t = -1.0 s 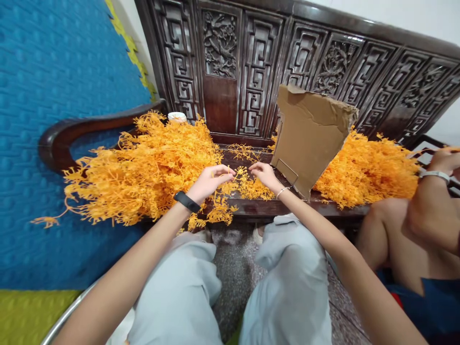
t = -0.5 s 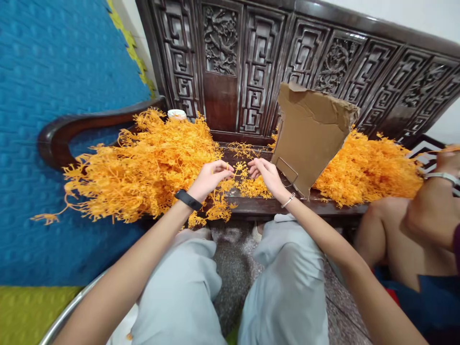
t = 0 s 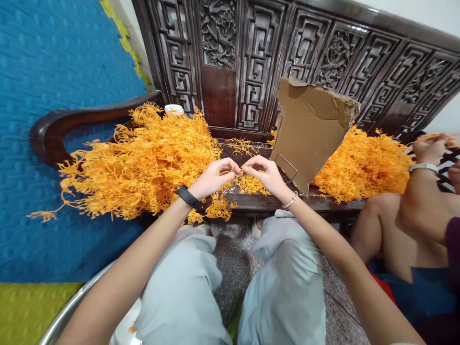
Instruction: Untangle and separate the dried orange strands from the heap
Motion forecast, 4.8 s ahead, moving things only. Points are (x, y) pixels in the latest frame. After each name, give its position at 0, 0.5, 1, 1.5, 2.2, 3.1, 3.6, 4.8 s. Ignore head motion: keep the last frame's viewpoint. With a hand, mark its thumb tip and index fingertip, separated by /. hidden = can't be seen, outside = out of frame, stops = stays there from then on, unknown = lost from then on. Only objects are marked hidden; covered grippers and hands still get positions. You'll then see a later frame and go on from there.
left hand: (241, 174)/(239, 173) (246, 179)/(243, 178) (244, 177)/(238, 182) (247, 182)/(244, 186) (248, 180)/(245, 182) (241, 174)/(238, 179) (242, 181)/(233, 177) (242, 171)/(234, 171)
right hand: (243, 168)/(244, 170) (243, 169)/(245, 172) (239, 177)/(240, 175) (245, 180)/(244, 179) (249, 172)/(250, 172) (251, 184)/(248, 181) (252, 183)/(248, 177) (240, 168)/(240, 174)

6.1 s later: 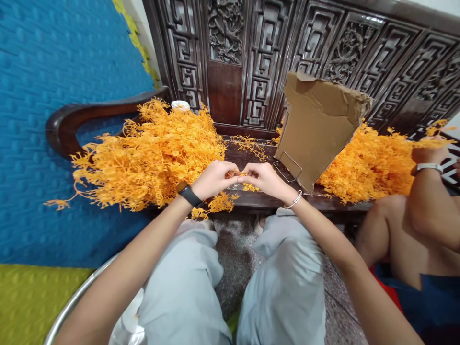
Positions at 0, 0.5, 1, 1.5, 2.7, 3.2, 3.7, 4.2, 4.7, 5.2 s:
orange branching sprig: (220, 200) (220, 209) (223, 207) (229, 205) (224, 199) (225, 196) (225, 203) (222, 205) stops
left hand: (244, 179)/(239, 181) (245, 195)/(237, 201) (251, 186)/(246, 195) (251, 177)/(242, 190) (250, 167)/(249, 171) (245, 167)/(242, 158) (248, 168)/(239, 164) (248, 165)/(238, 168) (252, 171)/(248, 174) (248, 176)/(245, 176)
right hand: (237, 180)/(243, 181) (240, 196)/(244, 197) (251, 185)/(252, 187) (268, 171)/(266, 173) (257, 173)/(253, 174) (249, 163)/(249, 173) (242, 171)/(244, 175) (245, 168)/(244, 170) (249, 164)/(252, 171) (244, 177)/(248, 178)

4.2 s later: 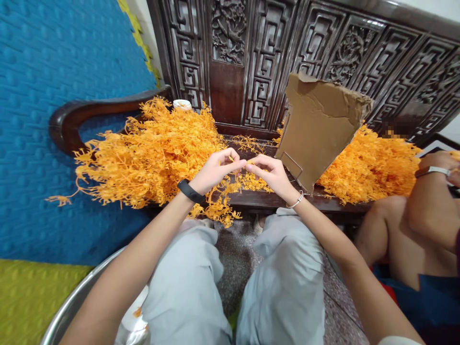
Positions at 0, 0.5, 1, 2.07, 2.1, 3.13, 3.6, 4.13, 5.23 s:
orange branching sprig: (224, 202) (225, 204) (224, 205) (232, 206) (232, 206) (235, 213) (234, 212) (232, 210) (234, 205)
left hand: (250, 163)/(240, 167) (254, 169)/(250, 172) (250, 174)/(247, 174) (247, 187)/(243, 194) (248, 186)/(243, 193) (257, 179)/(241, 183) (255, 178)/(240, 183) (243, 174)/(227, 182) (253, 163)/(250, 171)
right hand: (247, 167)/(245, 169) (251, 162)/(254, 169) (246, 175)/(250, 177) (248, 185)/(251, 189) (249, 184)/(251, 188) (260, 179)/(263, 184) (258, 178)/(261, 184) (268, 163)/(270, 173) (257, 178)/(254, 180)

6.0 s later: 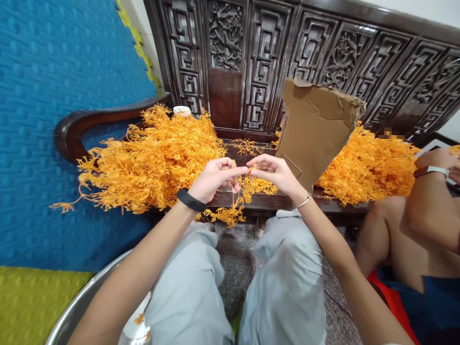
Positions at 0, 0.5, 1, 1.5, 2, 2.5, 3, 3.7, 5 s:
left hand: (252, 171)/(236, 172) (256, 180)/(247, 174) (252, 179)/(249, 176) (257, 171)/(255, 173) (258, 174)/(255, 174) (259, 174)/(255, 174) (249, 171)/(246, 171) (251, 172)/(248, 176) (241, 154)/(238, 153)
right hand: (252, 174)/(248, 167) (250, 173)/(248, 167) (249, 171)/(245, 167) (253, 167)/(251, 166) (253, 171)/(254, 171) (255, 171)/(259, 173) (272, 157)/(273, 160) (262, 179)/(258, 180) (243, 177)/(240, 171)

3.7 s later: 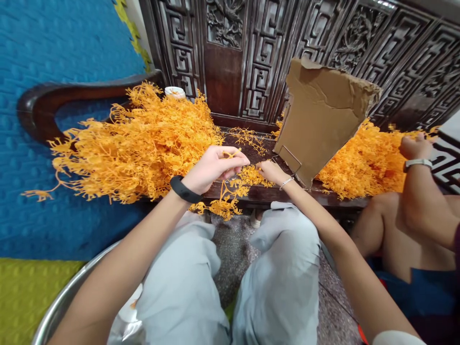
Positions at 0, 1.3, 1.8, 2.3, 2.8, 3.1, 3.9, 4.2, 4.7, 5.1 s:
orange branching sprig: (226, 197) (226, 191) (228, 192) (227, 190) (226, 195) (229, 200) (225, 190) (224, 188) (226, 193) (223, 194)
left hand: (252, 163)/(248, 167) (242, 142)/(238, 140) (255, 173)/(246, 156) (253, 176)/(249, 179) (248, 183)/(245, 184) (249, 181)/(245, 188) (234, 163)/(235, 169) (234, 155)/(234, 159) (244, 160)/(242, 164) (239, 158)/(239, 162)
right hand: (261, 171)/(257, 172) (243, 168)/(239, 161) (247, 164)/(243, 165) (250, 164)/(248, 169) (246, 170)/(249, 174) (248, 173)/(250, 176) (252, 158)/(250, 157) (256, 166)/(253, 166) stops

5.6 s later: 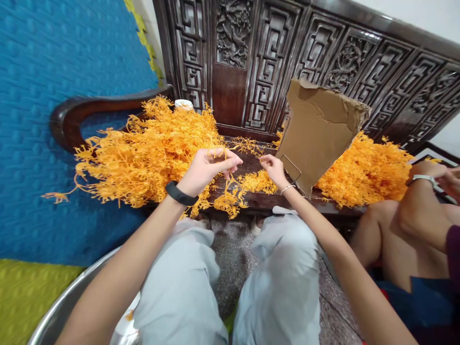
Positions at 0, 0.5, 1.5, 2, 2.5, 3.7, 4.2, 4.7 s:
orange branching sprig: (228, 195) (238, 194) (243, 158) (230, 151) (224, 151) (237, 155) (233, 151) (237, 157)
left hand: (241, 162)/(239, 165) (252, 167)/(247, 145) (240, 143)/(254, 148) (243, 162)/(239, 156) (242, 151)/(242, 154) (248, 174)/(250, 172) (249, 174)/(246, 168) (253, 177)/(248, 171)
right hand: (262, 164)/(258, 162) (241, 171)/(242, 178) (255, 183)/(228, 178) (269, 159)/(274, 147) (257, 167)/(257, 159) (249, 173)/(249, 162) (258, 165)/(255, 160) (246, 178)/(246, 173)

